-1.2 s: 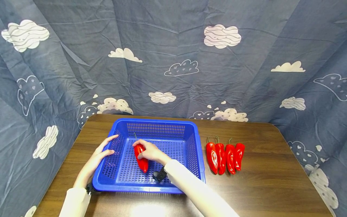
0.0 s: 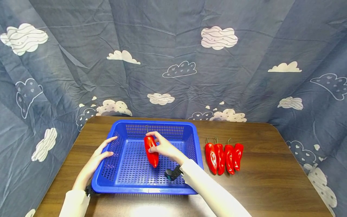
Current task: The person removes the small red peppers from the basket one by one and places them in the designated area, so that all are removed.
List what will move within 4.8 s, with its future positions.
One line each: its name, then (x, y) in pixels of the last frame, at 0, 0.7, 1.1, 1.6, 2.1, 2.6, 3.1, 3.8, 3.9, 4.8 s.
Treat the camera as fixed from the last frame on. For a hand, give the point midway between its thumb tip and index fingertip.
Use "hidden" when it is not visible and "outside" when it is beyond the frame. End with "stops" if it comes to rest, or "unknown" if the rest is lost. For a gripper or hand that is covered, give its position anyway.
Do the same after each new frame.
red pepper: (152, 151) (164, 148) (171, 146) (177, 146) (185, 144) (193, 143) (200, 143) (210, 147) (212, 148) (224, 150)
right hand: (153, 143) (165, 139) (172, 137) (179, 135) (187, 134) (195, 133) (202, 133) (213, 137) (214, 138) (227, 140)

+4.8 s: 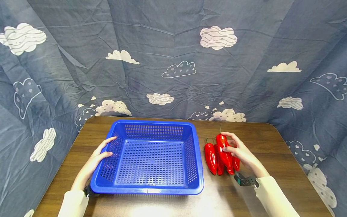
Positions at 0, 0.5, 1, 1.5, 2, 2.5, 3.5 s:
red pepper: (224, 150) (232, 152) (240, 154) (246, 156) (249, 159) (249, 161) (248, 161)
right hand: (227, 141) (236, 141) (241, 142) (248, 145) (250, 149) (253, 152) (256, 149)

